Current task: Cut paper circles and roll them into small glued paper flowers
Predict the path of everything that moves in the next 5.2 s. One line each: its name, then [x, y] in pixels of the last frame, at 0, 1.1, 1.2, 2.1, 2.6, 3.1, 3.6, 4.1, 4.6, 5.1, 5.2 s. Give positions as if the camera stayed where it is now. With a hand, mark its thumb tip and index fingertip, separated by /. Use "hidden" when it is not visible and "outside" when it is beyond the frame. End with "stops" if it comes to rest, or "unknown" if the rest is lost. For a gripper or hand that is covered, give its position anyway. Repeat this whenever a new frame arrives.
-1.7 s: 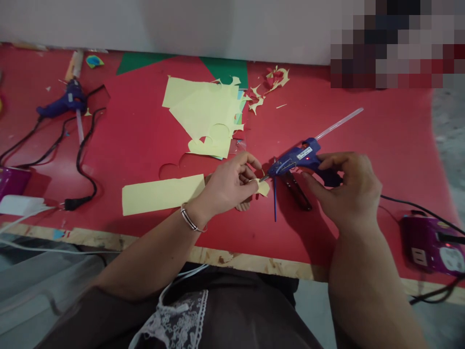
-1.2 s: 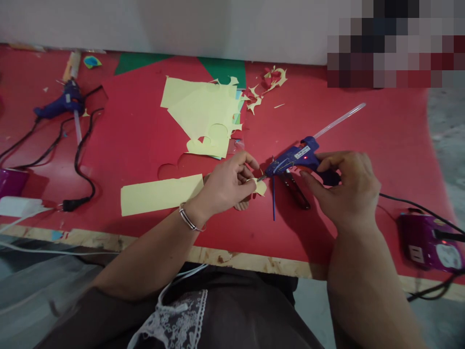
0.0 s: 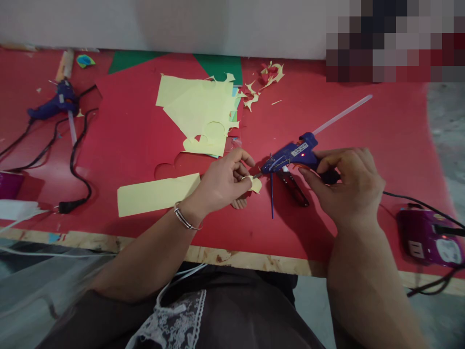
blue hot glue gun: [298, 154] [313, 146] [316, 146] stops
small yellow and red paper petal: [256, 184] [261, 175] [263, 174] [266, 168] [269, 168] [259, 168] [257, 171] stops
long yellow paper strip: [158, 195] [158, 195] [158, 195] [158, 195] [158, 195] [158, 195] [158, 195] [158, 195] [169, 194] [189, 192] [189, 189]
dark-handled thread snips: [294, 188] [294, 188] [294, 188] [294, 188] [294, 188] [294, 188] [294, 188] [294, 188] [294, 188] [289, 175] [288, 174]
larger brown cardboard circle: [203, 178] [203, 178] [203, 178] [203, 178] [203, 178] [203, 178] [203, 178] [203, 178] [203, 178] [241, 173] [243, 174]
left hand: [248, 183]/[252, 169] [259, 173]/[256, 170] [259, 171]/[256, 170] [271, 174]/[257, 172] [268, 172]/[263, 174] [259, 166]/[254, 166] [239, 201]/[239, 196] [231, 172]/[236, 175] unknown
right hand: [301, 169]/[319, 177] [312, 160]/[332, 164] [312, 160]/[333, 164] [273, 177]/[273, 181] [271, 177]/[271, 181] [268, 179]/[270, 180] [288, 168]/[286, 174] [281, 172]/[280, 178] [280, 173]/[280, 179] [285, 173]/[291, 179] [285, 174]/[292, 180]

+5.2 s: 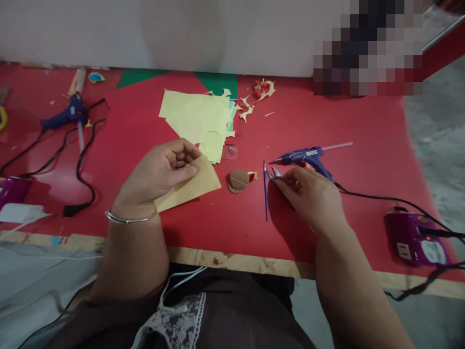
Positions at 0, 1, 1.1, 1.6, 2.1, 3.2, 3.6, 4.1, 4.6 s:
long yellow paper strip: [187, 188] [213, 198] [210, 198] [216, 201] [181, 194] [207, 205] stops
dark-handled thread snips: [280, 179] [272, 188] [273, 187] [272, 182] [272, 178] [260, 191] stops
larger brown cardboard circle: [238, 179] hidden hidden [241, 178] [204, 161] [188, 161] stops
left hand: [203, 170]/[199, 162] [238, 175]/[224, 175] [234, 173]/[223, 172] [234, 185]/[241, 189] [203, 165]/[200, 166] [242, 182]/[232, 182] stops
right hand: [278, 180]/[285, 185] [276, 181]/[275, 194] [276, 178]/[265, 190] [262, 183]/[267, 190] [264, 178]/[276, 196] [254, 193]/[263, 202] stops

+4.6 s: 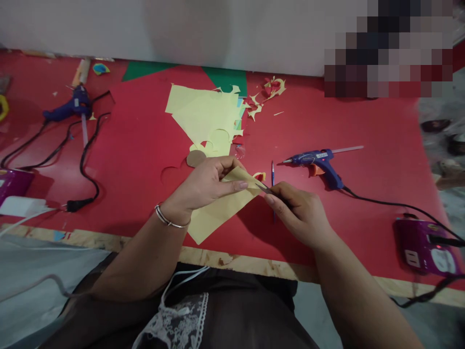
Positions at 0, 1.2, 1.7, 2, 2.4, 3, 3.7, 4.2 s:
left hand: [255, 185]/[243, 182] [255, 188]/[242, 184] [255, 185]/[235, 186] [254, 181]/[235, 186] [258, 182]/[238, 186] [260, 186]/[251, 183] [255, 182]/[246, 182] [261, 185]/[251, 184]

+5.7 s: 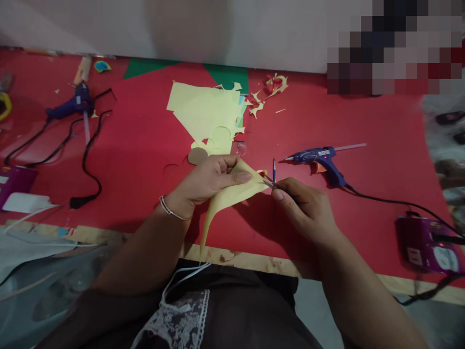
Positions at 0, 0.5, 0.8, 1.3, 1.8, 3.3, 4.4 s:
long yellow paper strip: [226, 198] [229, 199] [230, 201] [228, 208] [228, 209] [230, 211] [233, 211]
left hand: [262, 178]/[250, 178] [264, 184]/[256, 185] [265, 186]/[256, 187] [267, 191]/[257, 189] [265, 190]/[254, 189] [267, 186]/[254, 190] [271, 195]/[255, 194]

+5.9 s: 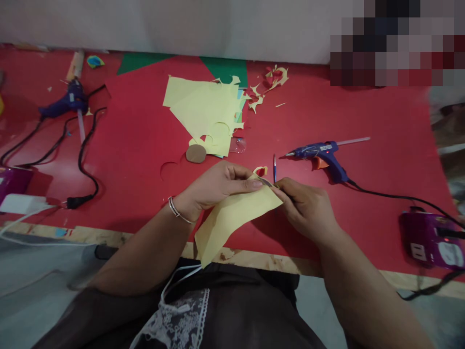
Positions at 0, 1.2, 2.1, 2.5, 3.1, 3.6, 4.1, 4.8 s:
long yellow paper strip: [232, 214] [232, 217] [232, 216] [222, 207] [203, 178] [192, 161] stops
dark-handled thread snips: [271, 186] [271, 187] [273, 188] [273, 187] [259, 194] [259, 193] [251, 196] [251, 193]
thin yellow paper sliver: hidden hidden hidden hidden hidden hidden [246, 144] [257, 166]
left hand: [269, 193]/[262, 193] [270, 193]/[263, 195] [272, 194]/[262, 198] [257, 184]/[243, 193] unknown
right hand: [272, 189]/[277, 202] [270, 192]/[278, 203] [269, 191]/[275, 204] [266, 189]/[274, 199] [254, 198]/[264, 200] [252, 198]/[264, 200] [247, 201]/[256, 199] [265, 197]/[259, 186]

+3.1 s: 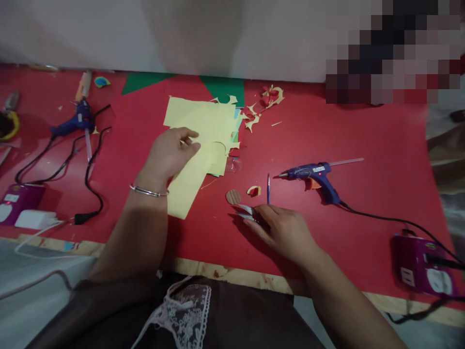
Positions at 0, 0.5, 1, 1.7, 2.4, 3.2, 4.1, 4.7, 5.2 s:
long yellow paper strip: [198, 202] [189, 184] stops
dark-handled thread snips: [252, 215] [252, 215] [244, 217] [242, 218] [242, 218] hidden hidden hidden hidden
thin yellow paper sliver: hidden hidden [238, 173] [248, 193] [250, 199] [263, 198] stops
right hand: [246, 220]/[258, 219] [245, 219]/[257, 219] [240, 222]/[249, 218] [257, 220]/[250, 212] [253, 216]/[250, 212] [267, 204]/[268, 204] [267, 201]/[269, 204] [266, 203]/[264, 202] [266, 202]/[266, 205]

